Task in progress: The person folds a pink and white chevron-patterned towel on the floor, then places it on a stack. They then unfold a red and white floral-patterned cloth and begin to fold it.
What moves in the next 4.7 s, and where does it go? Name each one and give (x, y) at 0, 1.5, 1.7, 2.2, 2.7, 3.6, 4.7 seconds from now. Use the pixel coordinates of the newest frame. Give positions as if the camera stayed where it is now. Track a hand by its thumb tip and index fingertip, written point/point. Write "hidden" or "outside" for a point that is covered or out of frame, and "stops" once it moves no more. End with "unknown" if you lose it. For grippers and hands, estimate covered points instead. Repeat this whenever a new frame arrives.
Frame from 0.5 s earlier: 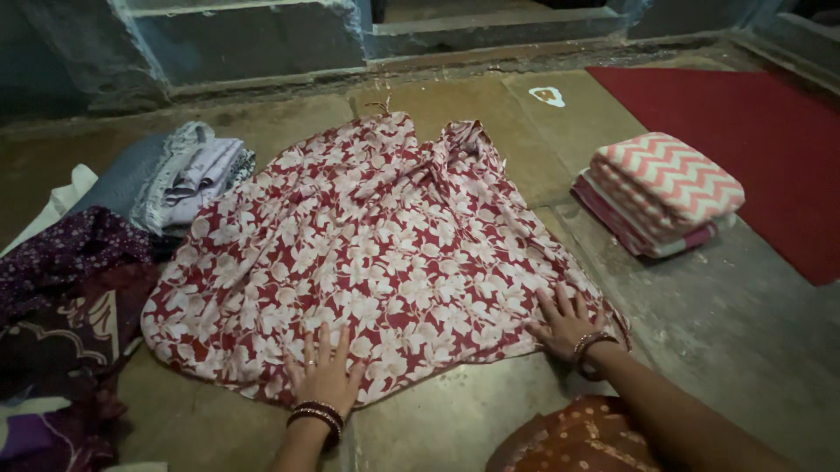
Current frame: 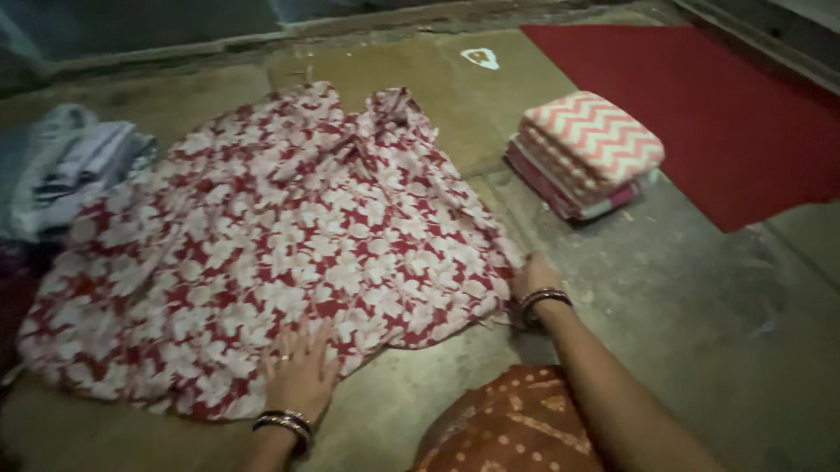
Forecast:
red and white floral cloth: (282, 252) (310, 256) (314, 254) (319, 252) (322, 254) (328, 246) (316, 262)
left hand: (337, 363)/(324, 320) (171, 379)/(124, 359) (144, 371)/(99, 384) (165, 334)/(167, 329) (185, 315)/(159, 295) (163, 309)/(161, 305) (52, 375)/(64, 362)
right hand: (516, 273)/(529, 257) (412, 321)/(416, 281) (413, 320)/(419, 281) (312, 402)/(310, 341) (301, 369)/(310, 334) (306, 350)/(310, 314) (311, 354)/(312, 316)

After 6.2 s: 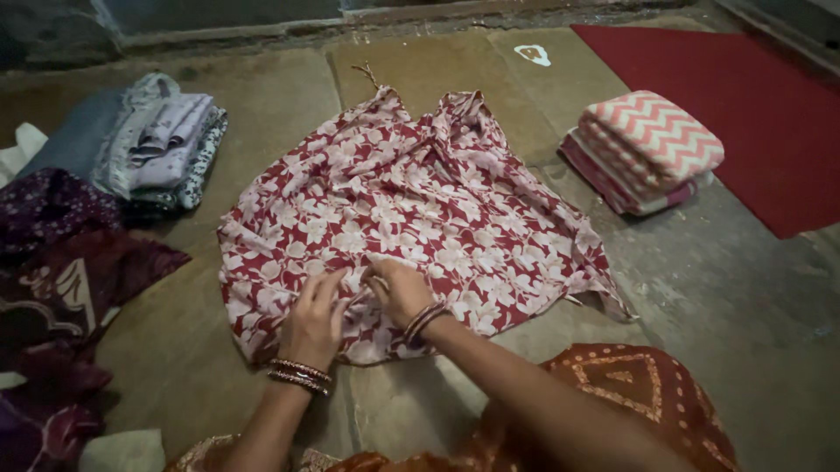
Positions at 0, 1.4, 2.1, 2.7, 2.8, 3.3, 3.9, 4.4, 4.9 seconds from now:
red and white floral cloth: (409, 226) (398, 234) (406, 236) (409, 231) (405, 233) (420, 217) (404, 77) outside hidden
left hand: (342, 305)/(343, 272) (240, 340)/(243, 314) (240, 348)/(232, 329) (245, 340)/(246, 316) (265, 341)/(272, 310) (247, 320)/(255, 288) outside unknown
right hand: (369, 288)/(365, 280) (496, 308)/(485, 295) (506, 320)/(503, 311) (501, 311)/(494, 299) (497, 307)/(491, 296) (518, 259)/(517, 249) outside unknown

